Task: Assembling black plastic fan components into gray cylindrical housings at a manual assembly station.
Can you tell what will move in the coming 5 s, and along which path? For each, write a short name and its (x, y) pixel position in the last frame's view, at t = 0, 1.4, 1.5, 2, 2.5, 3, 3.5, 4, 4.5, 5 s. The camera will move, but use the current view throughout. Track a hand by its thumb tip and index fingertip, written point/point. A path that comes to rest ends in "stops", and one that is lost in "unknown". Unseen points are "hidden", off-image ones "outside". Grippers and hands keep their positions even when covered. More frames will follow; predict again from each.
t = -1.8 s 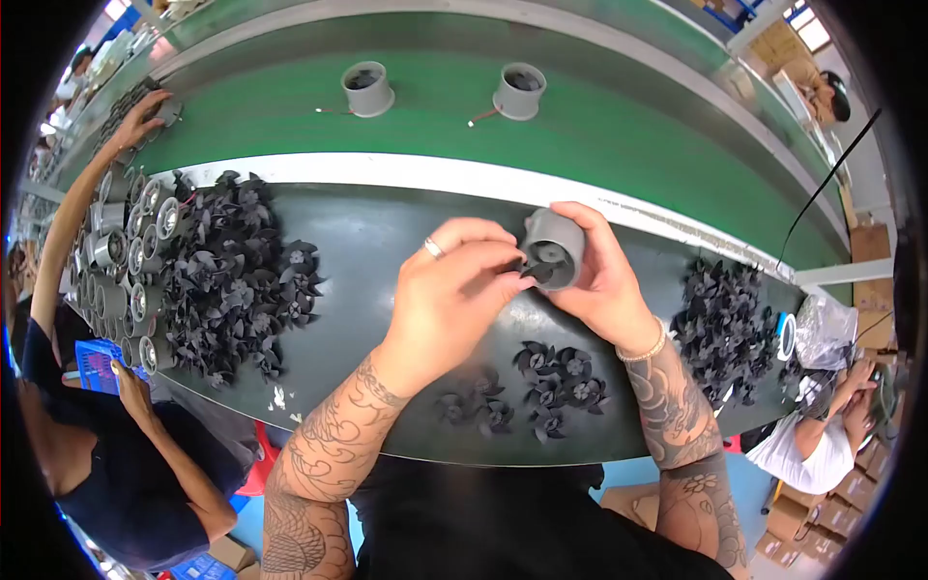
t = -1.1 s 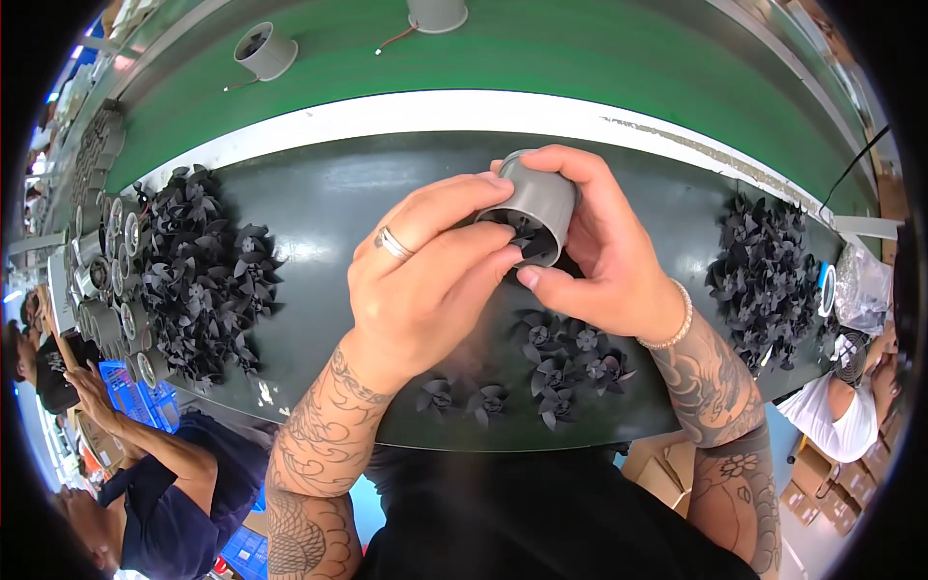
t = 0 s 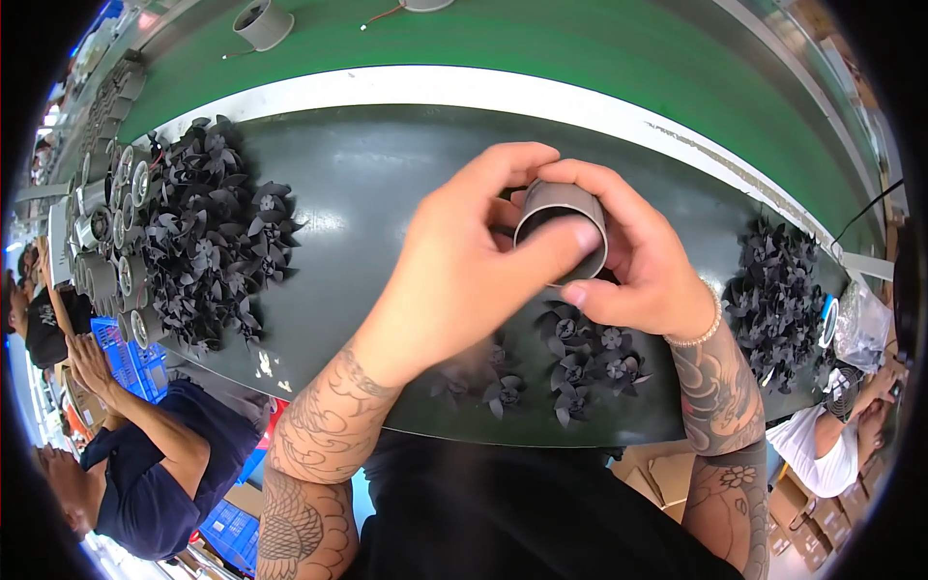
gray cylindrical housing: (561, 232) outside stops
black plastic fan: (558, 244) outside outside outside outside hidden hidden hidden hidden hidden
black plastic fan: hidden (302, 211) (373, 175) (453, 94) (452, 95) (490, 122) (508, 144) (516, 160) (516, 154) (546, 173)
black plastic fan: hidden hidden hidden hidden (564, 327) (564, 327) (594, 226) (566, 186) (570, 181) (592, 187)
black plastic fan: hidden hidden hidden hidden hidden (610, 337) (610, 337) (610, 337) (611, 320) (549, 217)
left hand: (563, 240)/(545, 162) (304, 234)/(297, 181) (358, 205)/(361, 150) (405, 79)/(466, 65) (404, 73)/(477, 66) (463, 79)/(525, 93) (455, 66)/(549, 113) (445, 82)/(559, 126) (441, 82)/(556, 111) (463, 92)/(579, 136)
right hand: (566, 295)/(545, 173) (628, 56)/(642, 27) (634, 60)/(649, 33) (639, 75)/(643, 46) (633, 70)/(627, 49) (630, 92)/(630, 65) (601, 242)/(620, 228) (644, 237)/(630, 210) (619, 322)/(618, 300) (576, 251)/(575, 242)

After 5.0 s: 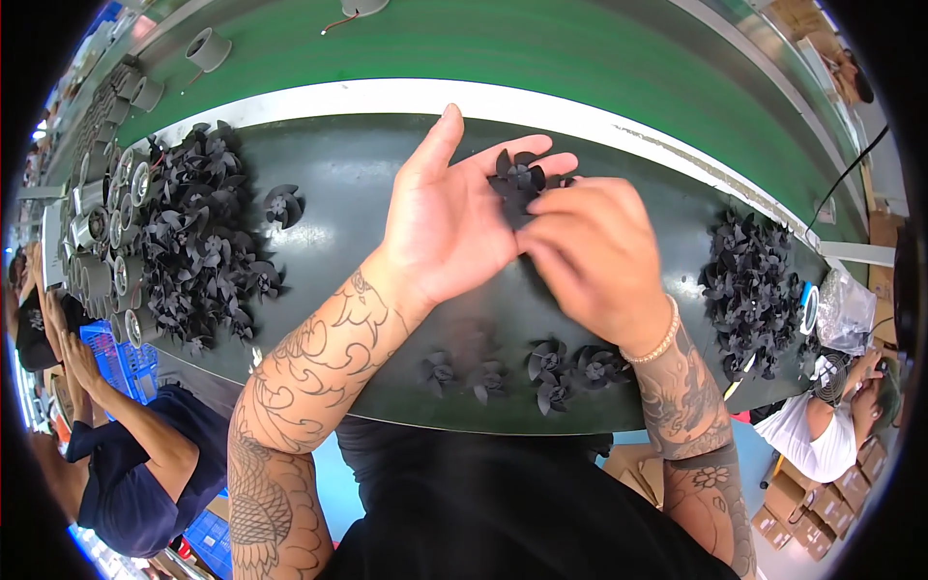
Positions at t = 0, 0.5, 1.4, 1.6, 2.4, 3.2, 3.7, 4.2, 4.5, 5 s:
black plastic fan: (516, 174) (500, 153) (503, 174) (498, 191) (538, 182) (542, 171) stops
black plastic fan: (558, 184) (545, 179) (532, 202) (539, 240) (570, 210) stops
black plastic fan: (519, 212) (489, 185) (490, 186) (482, 196) (502, 181) (490, 179) stops
black plastic fan: (487, 380) (487, 380) (487, 380) (487, 380) (487, 380) (487, 380) (487, 380) (487, 380) (529, 350) (602, 295)
black plastic fan: (545, 358) (545, 358) (545, 358) (545, 358) (545, 358) (545, 358) (539, 365) (609, 244) (574, 259) (574, 259)
left hand: (442, 103)/(547, 141) (494, 165)/(535, 123) (494, 213)/(537, 139) (494, 221)/(539, 154) (518, 204)/(515, 169) (457, 359)/(493, 305) (443, 234)/(481, 216) (460, 360)/(493, 322) (448, 361)/(462, 343) (503, 271)/(506, 261)
right hand: (547, 244)/(545, 234) (641, 485)/(664, 459) (617, 182)/(624, 153) (570, 205)/(565, 160) (592, 215)/(573, 184) (573, 224)/(582, 229) (558, 372)/(535, 338) (613, 252)/(623, 236) (546, 384)/(531, 361) (583, 315)/(594, 291)

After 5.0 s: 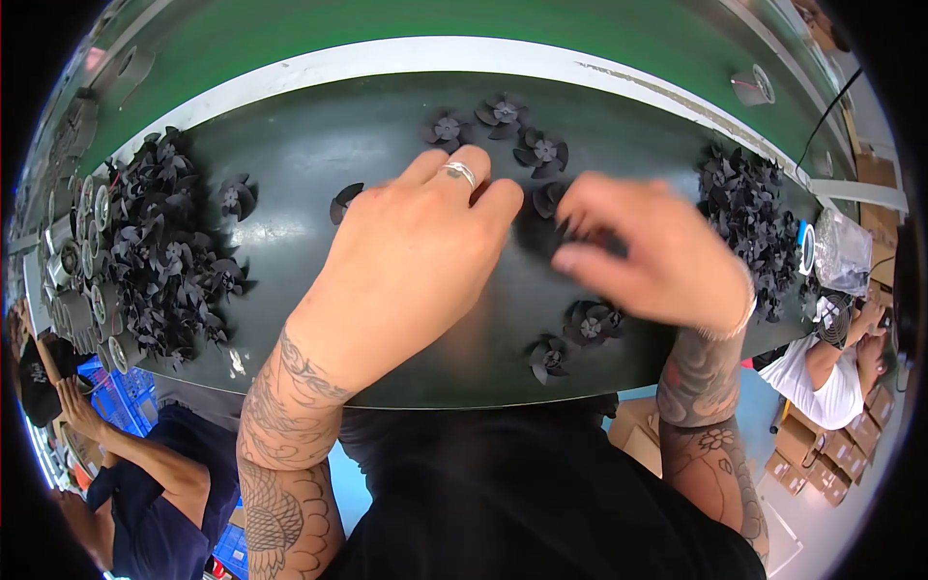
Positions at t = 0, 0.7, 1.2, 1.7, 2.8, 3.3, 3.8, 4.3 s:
gray cylindrical housing: (753, 86) (753, 86) (753, 86) (753, 86) (657, 101) (603, 174) (609, 205) (613, 224)
black plastic fan: (587, 239) (600, 173) stops
black plastic fan: (548, 357) (542, 274) hidden hidden (509, 249) stops
black plastic fan: (597, 319) (600, 315) (591, 294) (625, 277) (596, 272) stops
black plastic fan: hidden hidden hidden (570, 227) (486, 115) (559, 220) (578, 265) (587, 274)
left hand: (473, 225)/(475, 213) (529, 298)/(503, 284) (548, 292)/(576, 261) (547, 266)/(577, 221) (468, 108)/(477, 91) (530, 233)/(555, 192) (537, 253)/(563, 221) (552, 272)/(545, 251)
right hand: (569, 264)/(578, 237) (617, 340)/(591, 294) (616, 321)/(611, 263) (614, 286)/(629, 267) (704, 79)/(635, 53) (675, 135)/(560, 87) (667, 163)/(562, 122) (693, 171)/(561, 133)

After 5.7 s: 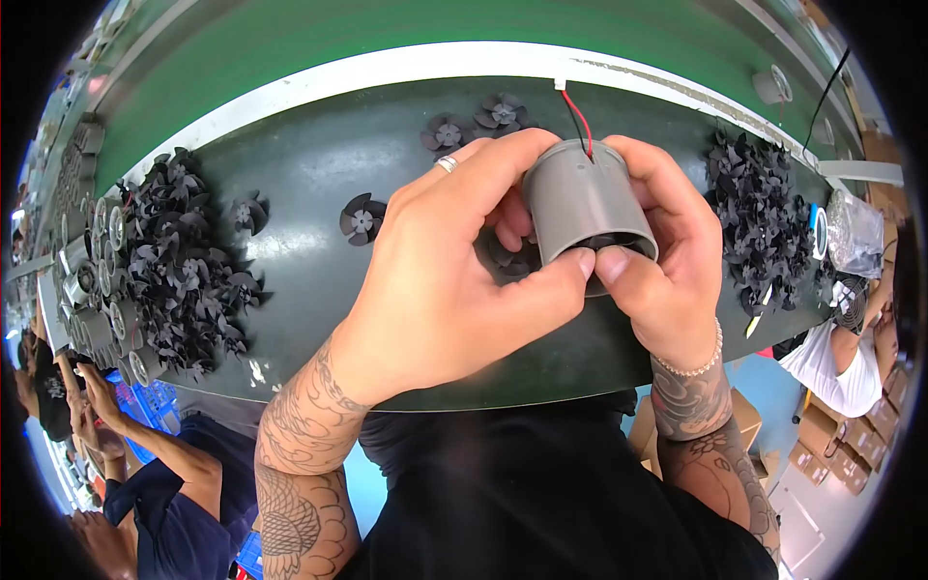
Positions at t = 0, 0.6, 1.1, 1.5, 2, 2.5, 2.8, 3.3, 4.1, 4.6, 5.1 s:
gray cylindrical housing: (587, 210) (159, 87) stops
gray cylindrical housing: (771, 84) (771, 84) (771, 84) (740, 70) (649, 100) (631, 196) (646, 209) (635, 239) (622, 257) (604, 228) (598, 194)
black plastic fan: (447, 135) (447, 135) (450, 143) (440, 126) (453, 139) (467, 154) (550, 228) (584, 267) (599, 301) (580, 270) (570, 226)
black plastic fan: (597, 249) outside outside outside outside outside hidden hidden hidden hidden hidden
left hand: (549, 256)/(548, 149) (292, 54)/(301, 44) (455, 164)/(462, 113) (454, 141)/(429, 116) (437, 143)/(426, 129) (471, 177)/(472, 128) (537, 248)/(541, 197) (562, 283)/(566, 246) (570, 314)/(625, 210) (561, 278)/(594, 186) (542, 215)/(543, 148)
right hand: (589, 259)/(589, 138) (665, 161)/(661, 84) (671, 118)/(666, 81) (726, 68)/(730, 46) (647, 131)/(649, 81) (654, 213)/(619, 136) (667, 235)/(627, 127) (674, 247)/(600, 138) (595, 355)/(617, 142) (592, 282)/(603, 168) (618, 269)/(615, 152)

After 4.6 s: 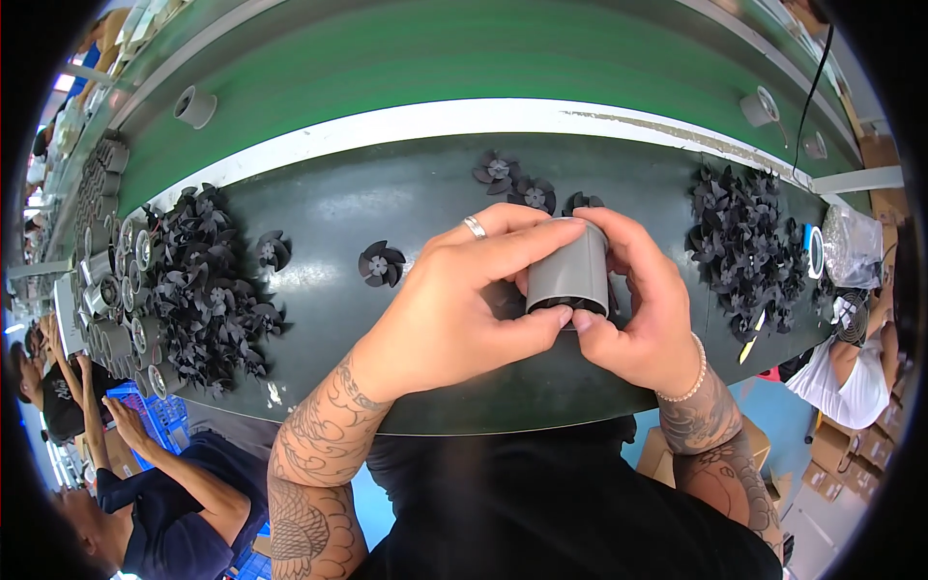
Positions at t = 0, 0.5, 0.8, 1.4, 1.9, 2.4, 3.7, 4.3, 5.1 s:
gray cylindrical housing: (567, 271) (548, 246) (330, 92) (165, 144) stops
gray cylindrical housing: (758, 106) (758, 106) (758, 106) (758, 106) (716, 88) (577, 262) (596, 264) (582, 267) (361, 61)
black plastic fan: (567, 306) (560, 266) (362, 91) (328, 42) (328, 42) (328, 42) hidden hidden hidden
black plastic fan: (380, 264) (380, 264) (380, 264) (383, 252) (413, 139) (573, 282) (595, 306) (579, 290) (355, 50)
left hand: (545, 314)/(573, 232) (528, 258)/(529, 198) (352, 117)/(335, 98) (394, 278)/(397, 233) (416, 156)/(424, 128) (544, 291)/(553, 265) (572, 311)/(573, 221) (558, 329)/(574, 236) (454, 256)/(459, 201)
right hand: (575, 316)/(581, 214) (595, 304)/(593, 199) (659, 246)/(653, 176) (644, 206)/(642, 161) (708, 85)/(713, 50) (635, 246)/(574, 168) (580, 318)/(607, 188) (583, 299)/(590, 192) (657, 205)/(646, 154)

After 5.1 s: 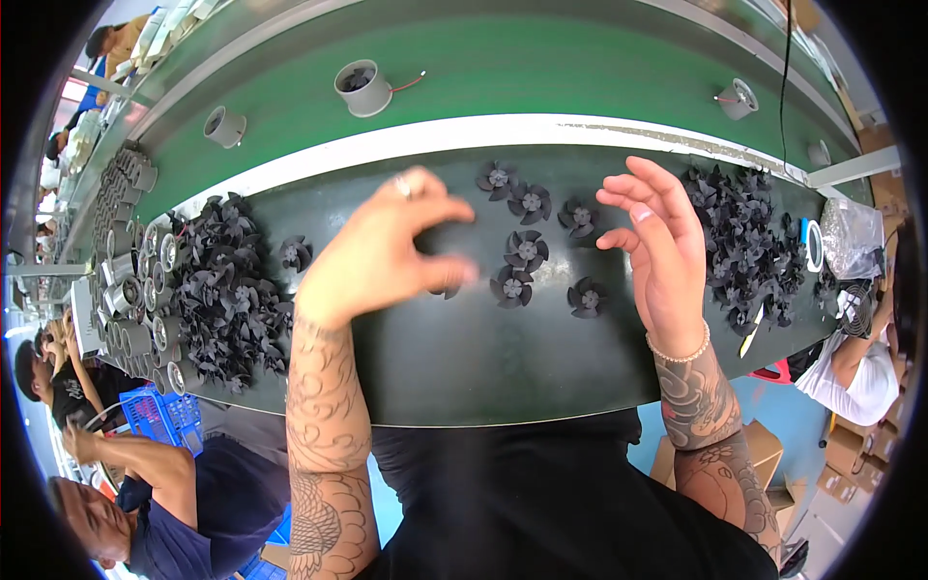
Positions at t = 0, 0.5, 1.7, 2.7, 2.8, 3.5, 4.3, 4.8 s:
gray cylindrical housing: (737, 99) hidden (550, 229) (542, 248) (546, 248) (546, 246) (376, 113) (438, 42)
black plastic fan: (444, 283) (435, 216) (535, 259) (543, 284) (545, 286) (553, 277) (363, 104) hidden
left hand: (452, 262)/(455, 211) (450, 249)/(444, 202) (513, 284)/(520, 251) (535, 292)/(512, 283) (536, 297)/(509, 287) (538, 297)/(540, 206) (355, 99)/(351, 104) (473, 198)/(458, 141)
right hand: (635, 204)/(625, 158) (671, 92)/(672, 42) (531, 314)/(557, 179) (536, 320)/(555, 193) (535, 320)/(554, 198) (567, 293)/(554, 187) (619, 483)/(616, 501) (645, 479)/(628, 495)

